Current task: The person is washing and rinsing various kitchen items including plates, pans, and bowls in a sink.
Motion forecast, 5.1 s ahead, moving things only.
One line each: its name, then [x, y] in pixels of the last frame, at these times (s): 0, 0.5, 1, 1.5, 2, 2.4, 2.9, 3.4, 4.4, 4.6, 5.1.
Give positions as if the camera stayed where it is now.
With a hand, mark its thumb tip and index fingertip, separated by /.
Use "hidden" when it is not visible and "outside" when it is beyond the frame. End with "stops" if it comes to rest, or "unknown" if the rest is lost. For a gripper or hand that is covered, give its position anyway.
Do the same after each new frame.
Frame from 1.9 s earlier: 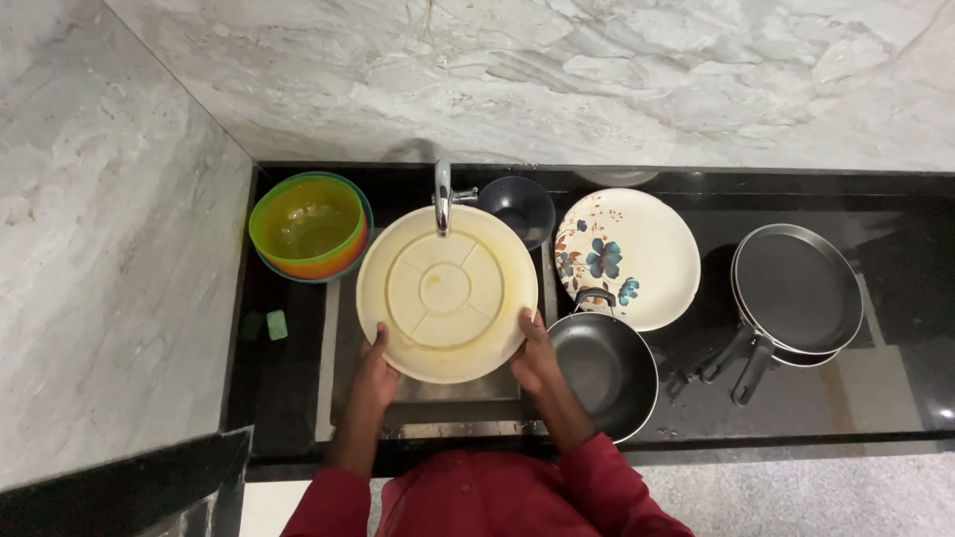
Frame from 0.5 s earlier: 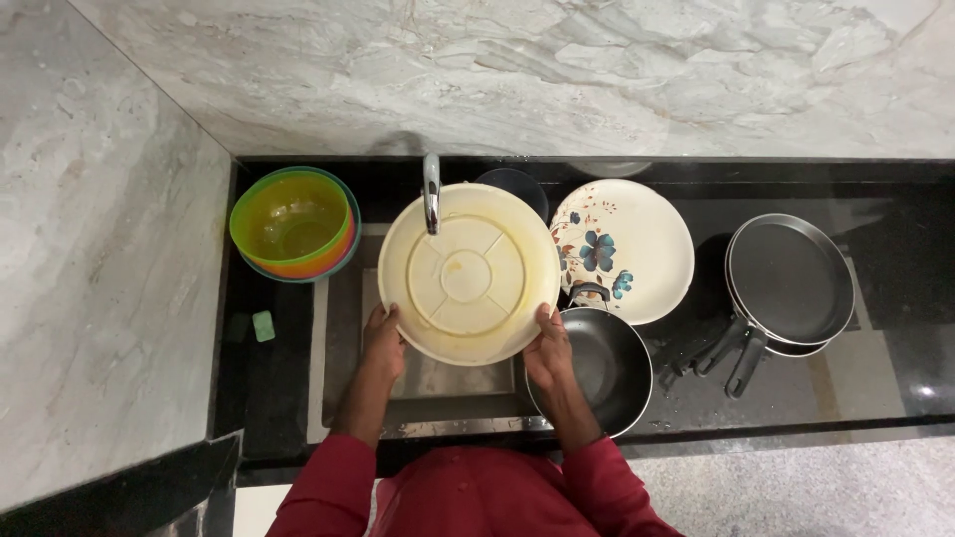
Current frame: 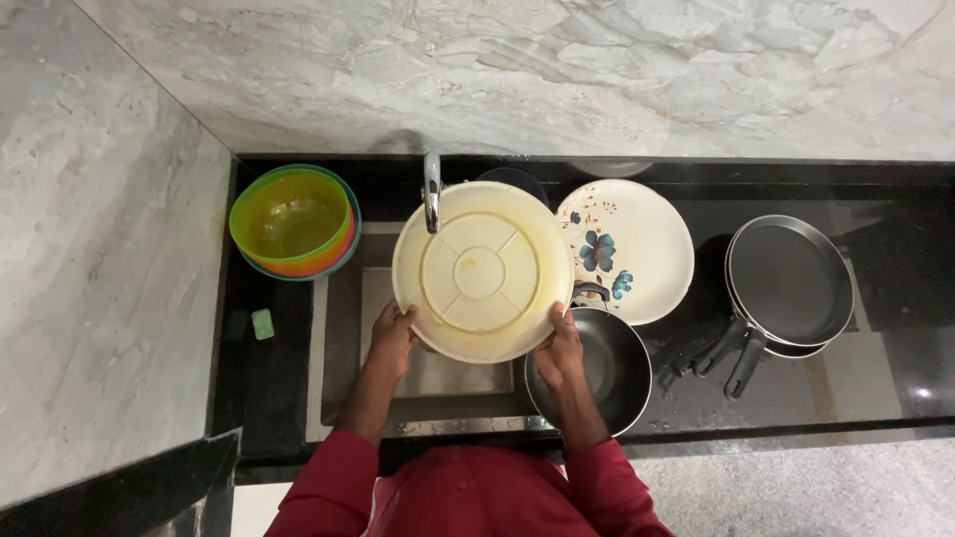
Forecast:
cream plate with red lilies: [482, 272] [470, 267] [423, 282] [395, 293] [404, 291] [422, 284] [440, 278] [446, 276] [459, 270] stops
left hand: [414, 306]/[411, 297] [393, 306]/[394, 296] [356, 338]/[360, 328] [329, 353]/[331, 339] [341, 355]/[340, 342] [363, 348]/[360, 336] [377, 336]/[371, 321] [385, 331]/[380, 315] [392, 323]/[390, 307] stops
right hand: [559, 305]/[550, 292] [548, 299]/[540, 283] [511, 292]/[501, 279] [488, 295]/[479, 287] [497, 287]/[485, 279] [513, 283]/[498, 274] [531, 286]/[519, 277] [533, 288]/[523, 275] [550, 290]/[538, 277] stops

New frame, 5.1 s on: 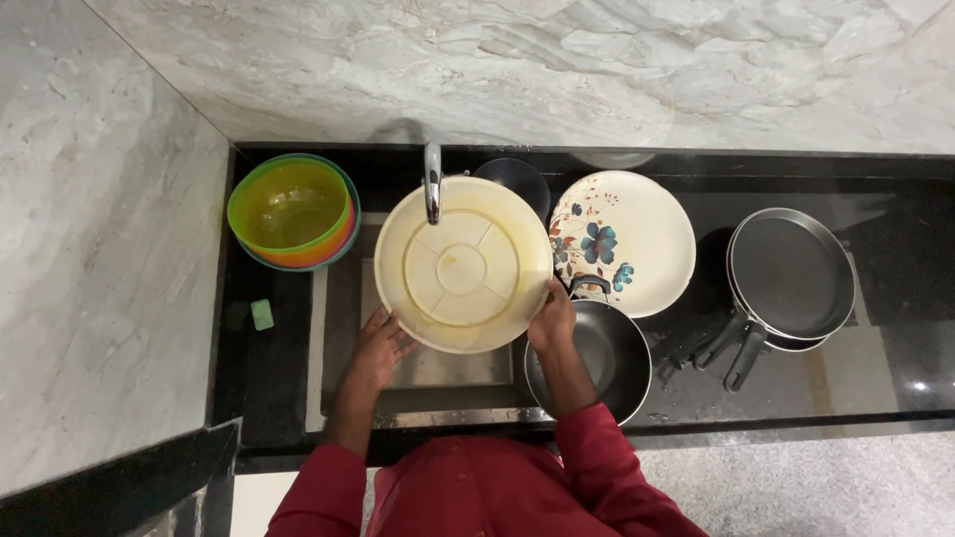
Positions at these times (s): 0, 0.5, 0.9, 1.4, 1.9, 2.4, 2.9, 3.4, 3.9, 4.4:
cream plate with red lilies: [463, 264] [446, 274] [422, 280] [403, 278] [405, 278] [418, 278] [423, 284] [460, 281] [450, 276] [461, 259]
left hand: [398, 314]/[396, 299] [381, 324]/[384, 319] [361, 338]/[366, 327] [319, 323]/[345, 306] [332, 327]/[352, 307] [343, 325]/[366, 306] [337, 316]/[359, 297] [456, 260]/[417, 224] [496, 280]/[469, 225] [492, 306]/[450, 254]
right hand: [551, 282]/[539, 268] [537, 279]/[525, 271] [512, 270]/[497, 262] [489, 237]/[477, 230] [383, 310]/[374, 267] [380, 315]/[364, 264] [488, 223]/[497, 201] [543, 253]/[523, 261] [535, 261]/[511, 261] [548, 265]/[526, 258]

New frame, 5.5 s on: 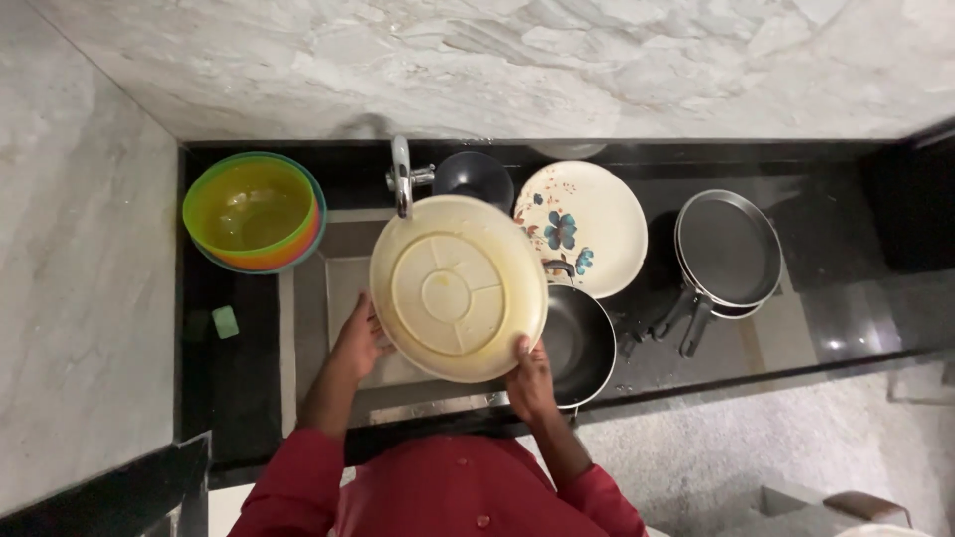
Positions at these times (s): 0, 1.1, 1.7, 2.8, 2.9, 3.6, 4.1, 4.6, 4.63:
cream plate with red lilies: [457, 288] [409, 308] [453, 281] [578, 243] [553, 216] [585, 223] stops
cream plate with blue flowers: [580, 228] [595, 239] [621, 240] [737, 232] [687, 229] [506, 251] [446, 255] [411, 282] [406, 283]
left hand: [362, 291]/[390, 299] [359, 349]/[365, 342] [407, 323]/[411, 313] [560, 257]/[564, 254] [562, 255]/[566, 249] [447, 263]/[477, 253] [380, 290]/[389, 279] [338, 310]/[352, 302] [334, 310]/[346, 302]
right hand: [528, 337]/[516, 320] [615, 282]/[642, 273] [664, 279]/[670, 277] [770, 327]/[800, 324] [734, 318]/[760, 314] [589, 273]/[596, 266] [508, 269]/[535, 246] [362, 323]/[351, 279] [364, 336]/[349, 295]

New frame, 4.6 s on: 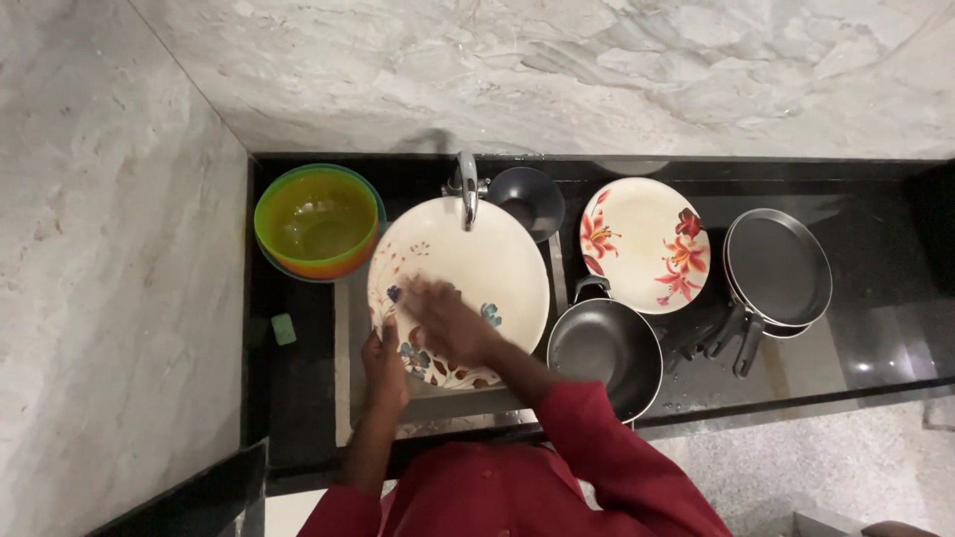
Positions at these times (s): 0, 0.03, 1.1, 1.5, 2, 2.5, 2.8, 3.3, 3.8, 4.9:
cream plate with blue flowers: [460, 291] [455, 291] [462, 312] [424, 301] [417, 313] [473, 311] [480, 285] [451, 262] [449, 259] [498, 251]
left hand: [392, 320]/[402, 311] [387, 319]/[396, 311] [376, 330]/[390, 329] [346, 328]/[361, 319] [386, 368]/[380, 346] [444, 389]/[470, 363] [451, 354]/[403, 314] [385, 311]/[398, 294] [386, 300]/[396, 284] [463, 235]/[416, 211]
right hand: [417, 333]/[406, 289] [419, 346]/[404, 305] [402, 311]/[402, 263] [458, 319]/[461, 268] [517, 264]/[481, 255] [558, 321]/[545, 293] [565, 311]/[560, 286] [516, 269]/[533, 235] [446, 251]/[446, 208] [585, 242]/[560, 234]

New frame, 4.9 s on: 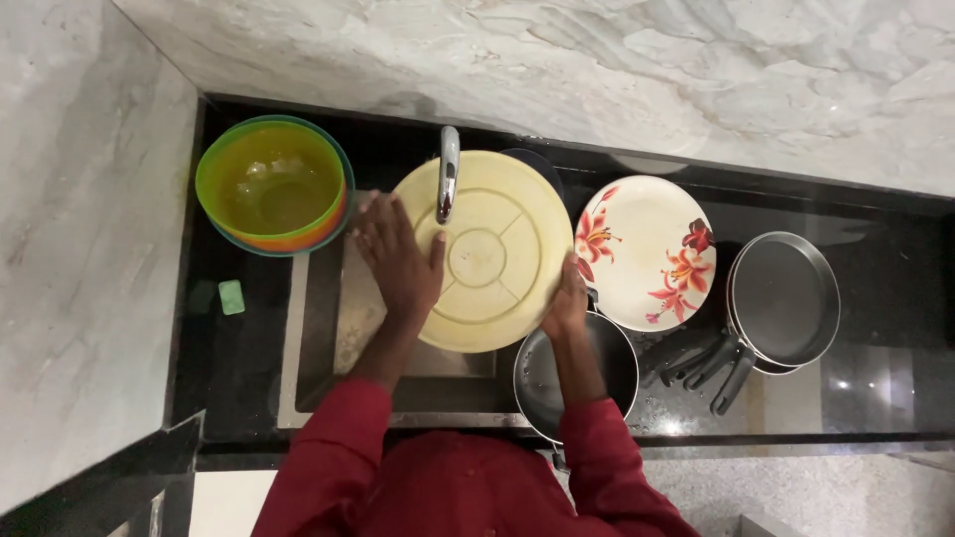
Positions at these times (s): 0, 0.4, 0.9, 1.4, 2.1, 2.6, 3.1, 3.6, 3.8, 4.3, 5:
cream plate with blue flowers: [477, 251] [458, 252] [456, 253] [459, 248] [431, 266] [436, 278] [448, 288] [436, 286] [440, 285] [473, 274] [458, 285]
left hand: [438, 233]/[387, 199] [498, 270]/[475, 210] [423, 253]/[361, 216] [377, 294]/[389, 275] [343, 298]/[357, 282] [339, 295]/[355, 282] [357, 265]/[368, 263] [449, 259]/[402, 211] [471, 267]/[425, 210] [439, 273]/[385, 235] [365, 300]/[382, 292]
right hand: [575, 256]/[549, 240] [563, 264]/[535, 247] [557, 270]/[530, 251] [557, 273]/[535, 253] [405, 264]/[410, 212] [410, 229]/[409, 184] [505, 206]/[510, 225] [538, 241]/[522, 263] [543, 250]/[522, 267] [576, 268]/[554, 261] [554, 298]/[532, 295]

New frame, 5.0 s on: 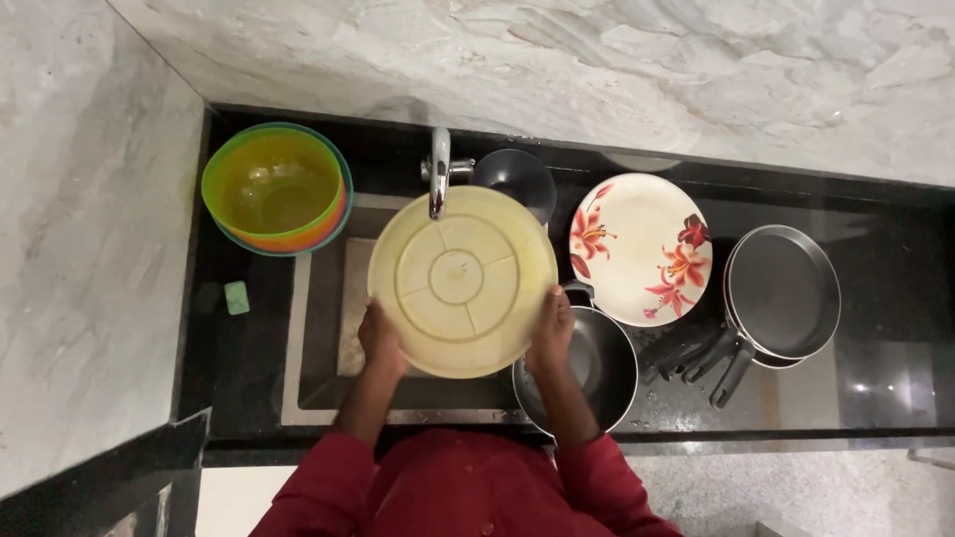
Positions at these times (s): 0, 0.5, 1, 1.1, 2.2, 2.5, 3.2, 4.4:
cream plate with blue flowers: [463, 280] [469, 303] [404, 326] [401, 316] [433, 288] [421, 283] [423, 286] [431, 295]
left hand: [373, 297]/[389, 290] [391, 310]/[389, 311] [313, 317]/[348, 308] [336, 327]/[349, 315] [343, 306]/[371, 298] [333, 301]/[368, 291] stops
right hand: [556, 289]/[535, 288] [530, 305]/[524, 301] [424, 394]/[419, 380] [422, 407]/[413, 387] [371, 318]/[379, 265] [419, 306]/[429, 254] [408, 270]/[427, 221] [387, 281]/[404, 228]

